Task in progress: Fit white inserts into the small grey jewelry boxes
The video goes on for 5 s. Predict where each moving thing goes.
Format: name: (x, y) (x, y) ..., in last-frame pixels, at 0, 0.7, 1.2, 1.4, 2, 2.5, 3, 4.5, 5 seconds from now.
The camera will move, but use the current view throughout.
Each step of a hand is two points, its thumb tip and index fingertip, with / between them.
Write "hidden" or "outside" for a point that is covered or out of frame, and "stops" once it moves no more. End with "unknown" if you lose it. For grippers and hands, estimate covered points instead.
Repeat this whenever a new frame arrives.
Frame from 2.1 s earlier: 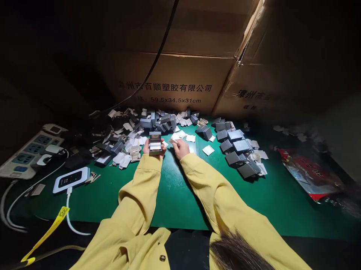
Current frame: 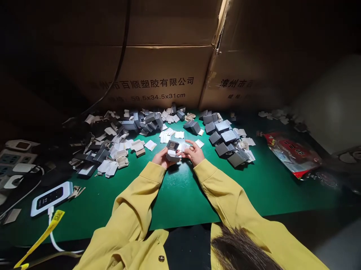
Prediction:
small grey hinged jewelry box: (173, 151) (173, 153) (176, 153) (177, 154) (179, 154) (177, 152) (156, 146) (162, 149) (165, 150)
white square card insert: (184, 147) (187, 146) (179, 150) (179, 150) (180, 151) (176, 150) hidden hidden hidden
folded white cardboard insert: (138, 148) (138, 148) (138, 148) (138, 148) (138, 148) (138, 148) (138, 148) hidden (187, 147)
left hand: (168, 147)/(174, 145) (169, 149)/(179, 150) (172, 150)/(180, 150) (173, 150)/(180, 149) (173, 150)/(180, 152) (172, 150)/(177, 150) (150, 143)/(158, 142) (160, 145)/(163, 142) (161, 148)/(162, 144)
right hand: (183, 149)/(185, 143) (189, 144)/(189, 142) (185, 149)/(182, 149) (185, 149)/(181, 149) (183, 149)/(181, 149) (185, 154)/(178, 147) (182, 152)/(172, 145) unknown

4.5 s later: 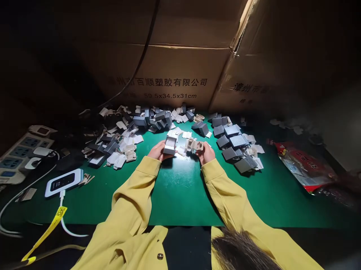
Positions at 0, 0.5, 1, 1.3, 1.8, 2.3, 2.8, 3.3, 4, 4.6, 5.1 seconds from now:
folded white cardboard insert: hidden (195, 147) (190, 149) (185, 150) stops
left hand: (168, 143)/(171, 139) (169, 145)/(169, 141) (171, 144)/(169, 138) (187, 155)/(184, 148) (183, 150)/(182, 150) (181, 148)/(178, 149) (183, 150)/(177, 147) (185, 152)/(178, 144) (184, 152)/(180, 143) (181, 149)/(181, 144) (179, 152)/(184, 146)

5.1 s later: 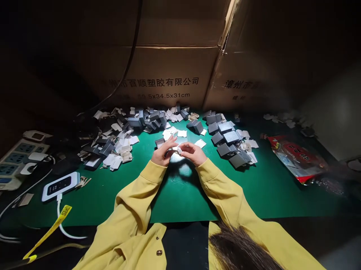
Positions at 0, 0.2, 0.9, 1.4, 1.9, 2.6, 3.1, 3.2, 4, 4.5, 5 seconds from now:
small grey hinged jewelry box: (160, 143) (160, 143) (160, 143) (160, 143) (160, 143) (159, 158) (158, 154) (159, 154) (162, 153) stops
folded white cardboard insert: (177, 149) (177, 149) (178, 147) (180, 147) (181, 145) (182, 144) (169, 149) (169, 149) (170, 151) stops
left hand: (173, 151)/(178, 145) (173, 149)/(178, 143) (176, 152)/(177, 144) (175, 154)/(178, 146) (159, 146)/(152, 126) (160, 161)/(164, 145) (164, 156)/(166, 144) (164, 157)/(166, 143) (166, 157)/(166, 142) stops
right hand: (179, 154)/(180, 148) (179, 153)/(179, 147) (181, 154)/(180, 144) (178, 155)/(178, 141) (181, 151)/(182, 143) (181, 149)/(182, 144) (171, 156)/(172, 148) (170, 156)/(171, 148) (171, 158)/(172, 149) (171, 158)/(171, 149) (173, 158)/(173, 153)

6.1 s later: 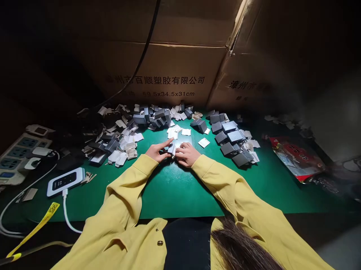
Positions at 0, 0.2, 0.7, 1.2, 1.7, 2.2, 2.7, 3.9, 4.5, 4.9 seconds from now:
left hand: (170, 155)/(173, 138) (171, 155)/(173, 139) (172, 156)/(174, 140) (172, 157)/(172, 137) (173, 156)/(173, 138) (172, 156)/(178, 148) (171, 156)/(175, 155) (171, 158)/(176, 158) stops
right hand: (177, 160)/(176, 158) (179, 160)/(175, 158) (176, 160)/(176, 159) (175, 158)/(176, 148) (176, 157)/(174, 153) (176, 158)/(174, 154) (177, 158)/(175, 155) (177, 160)/(175, 159) stops

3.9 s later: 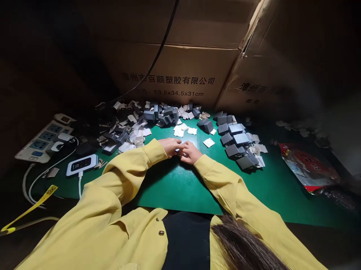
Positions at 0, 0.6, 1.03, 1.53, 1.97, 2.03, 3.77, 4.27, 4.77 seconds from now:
right hand: (180, 157)/(179, 156) (180, 158)/(179, 157) (181, 158)/(179, 157) (181, 158)/(180, 158) (185, 160)/(179, 156) (185, 161)/(178, 156) (186, 159)/(185, 155) (187, 159)/(186, 156) (189, 157)/(189, 155)

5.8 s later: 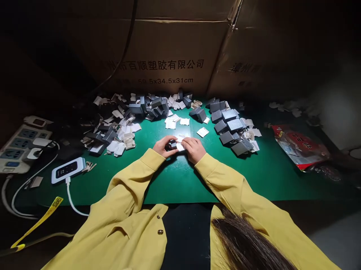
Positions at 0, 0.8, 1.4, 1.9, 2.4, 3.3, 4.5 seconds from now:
small grey hinged jewelry box: (175, 146) (183, 146) (186, 147) (186, 147) (188, 148) (187, 140) (220, 114)
folded white cardboard insert: (180, 147) (186, 144) (186, 147) (186, 147) (188, 146) hidden hidden
left hand: (178, 150)/(177, 140) (181, 153)/(181, 146) (181, 144)/(179, 141) (187, 137)/(187, 136) (186, 137)/(186, 135) (189, 149)/(186, 131) (220, 118)/(219, 108)
right hand: (185, 147)/(180, 144) (186, 145)/(187, 136) (191, 143)/(187, 137) (189, 139)/(188, 138) (189, 138)/(189, 145) (189, 136)/(191, 140) (215, 121)/(215, 119)

